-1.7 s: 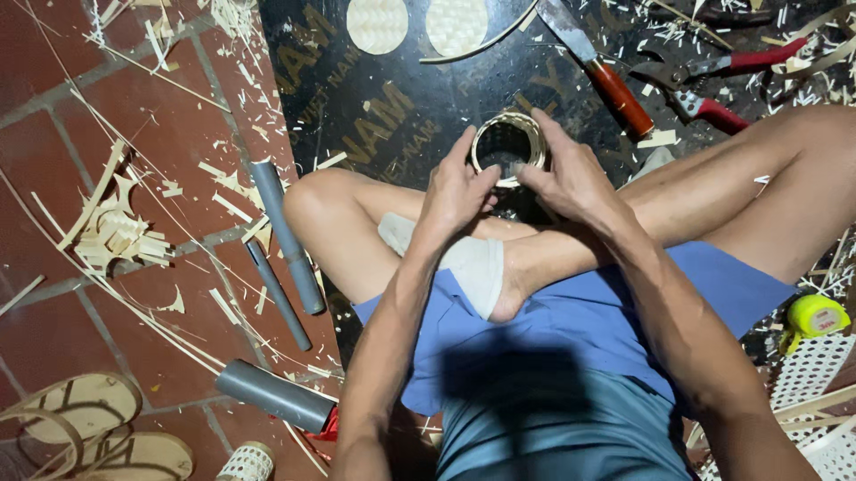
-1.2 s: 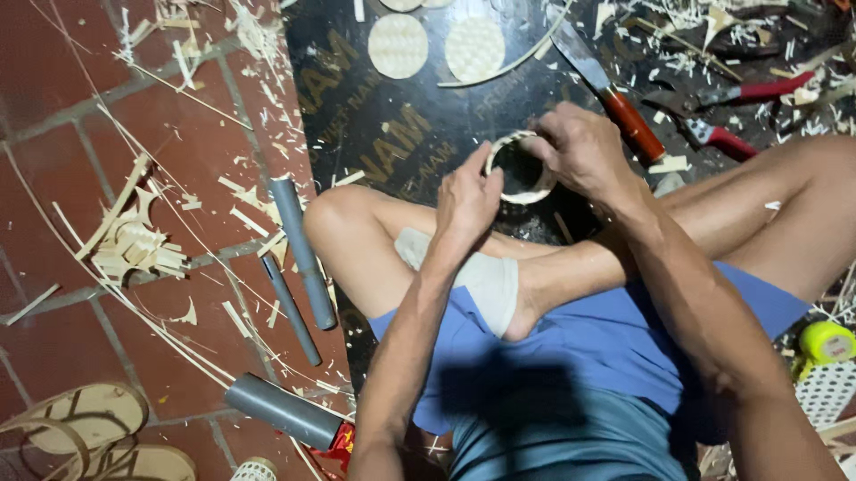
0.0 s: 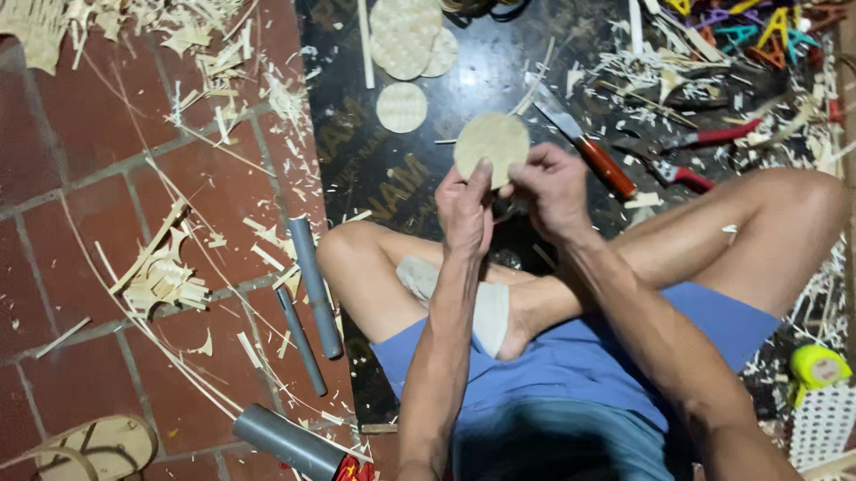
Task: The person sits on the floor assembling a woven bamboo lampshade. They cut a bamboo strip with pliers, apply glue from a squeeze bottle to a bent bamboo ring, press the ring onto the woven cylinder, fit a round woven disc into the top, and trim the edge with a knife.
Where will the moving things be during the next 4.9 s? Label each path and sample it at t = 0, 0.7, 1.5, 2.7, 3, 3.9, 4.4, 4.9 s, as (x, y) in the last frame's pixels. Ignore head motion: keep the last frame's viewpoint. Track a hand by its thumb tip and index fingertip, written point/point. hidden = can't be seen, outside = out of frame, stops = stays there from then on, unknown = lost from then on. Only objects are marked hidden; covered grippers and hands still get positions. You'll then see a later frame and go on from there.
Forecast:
woven bamboo cylinder: (502, 200) (502, 200) (502, 200) (502, 200) (502, 200) (500, 181) stops
pale woven bamboo disc: (491, 150) (491, 206) (496, 190) (491, 181) stops
left hand: (479, 166)/(484, 149) (471, 208)/(466, 194) (474, 198)/(468, 189) (470, 186)/(457, 176) (470, 183)/(458, 173) (483, 193)/(463, 177) (488, 197)/(463, 170) (484, 193)/(463, 170)
right hand: (515, 164)/(515, 161) (515, 204)/(520, 196) (519, 188)/(524, 185) (510, 176)/(513, 159) (506, 165)/(509, 154) (492, 208)/(517, 163) (497, 189)/(517, 163) (502, 218)/(509, 190)

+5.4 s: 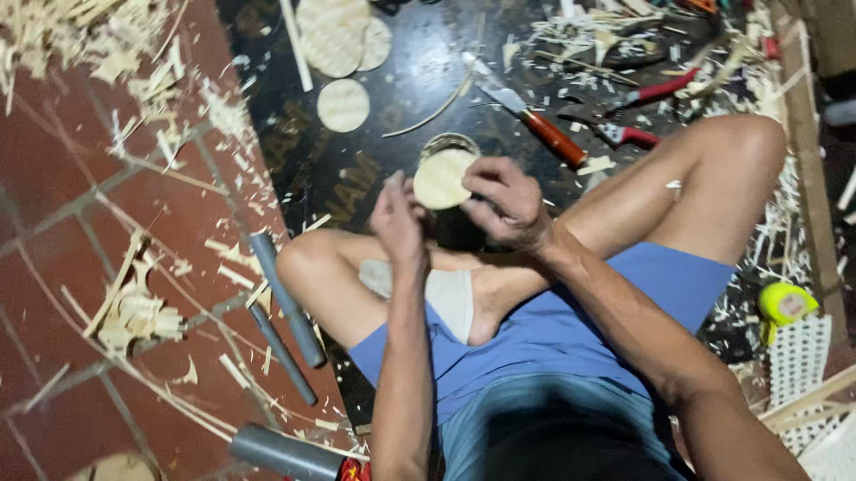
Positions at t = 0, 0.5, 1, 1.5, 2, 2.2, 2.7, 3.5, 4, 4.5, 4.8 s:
pale woven bamboo disc: (444, 179) (445, 218) (494, 222) (529, 223) (567, 182) (562, 194) hidden hidden hidden hidden hidden
two-tone herringbone woven disc: hidden hidden outside outside (693, 140) (590, 199) (551, 220) (559, 239) (540, 232) (553, 256) (559, 243)
left hand: (405, 183)/(420, 177) (442, 216)/(434, 191) (476, 228)/(487, 206) (504, 220)/(523, 211) (523, 184)/(557, 167) (521, 196)/(565, 182) (498, 219)/(545, 205) (553, 260)/(563, 229) (522, 240)/(537, 209) (544, 272)/(550, 256) (542, 277)/(541, 244)
right hand: (470, 197)/(469, 181) (645, 103)/(646, 87) (845, 72)/(837, 65) outside unknown

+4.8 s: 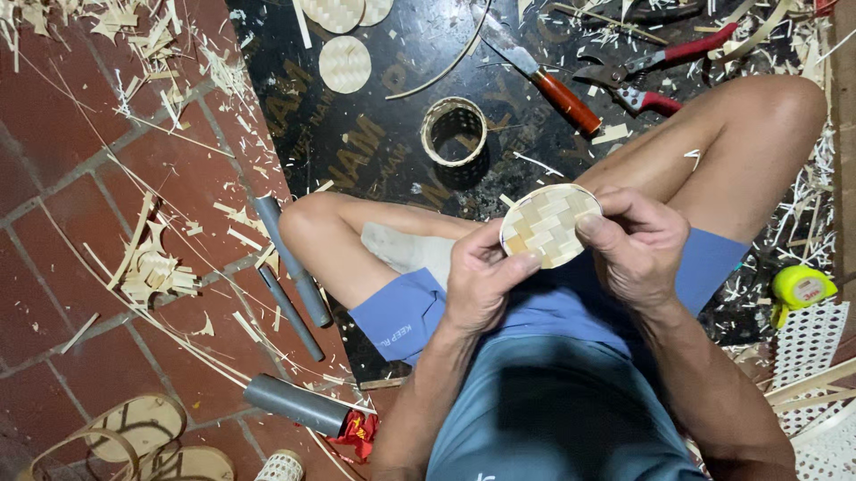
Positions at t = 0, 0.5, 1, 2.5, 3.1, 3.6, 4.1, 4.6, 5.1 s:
two-tone herringbone woven disc: (550, 226) (510, 239) (471, 223) (573, 251) (568, 262) (566, 272) (557, 279) (556, 285) (554, 290)
large dark scissors: hidden hidden hidden (610, 276) (607, 279) (612, 289) (604, 294) stops
left hand: (533, 258)/(535, 223) (505, 242)/(510, 218) (460, 217)/(463, 202) (570, 247)/(572, 231) (569, 260)/(567, 242) (574, 275)/(576, 248) (561, 280)/(566, 251) (561, 289)/(568, 267) (551, 302)/(567, 278)
right hand: (585, 221)/(585, 215) (542, 243)/(545, 240) (733, 129)/(731, 126) (583, 310)/(591, 257) (586, 313)/(592, 252) (598, 321)/(597, 266) (591, 321)/(581, 272) (601, 326)/(587, 270) (606, 326)/(592, 256)

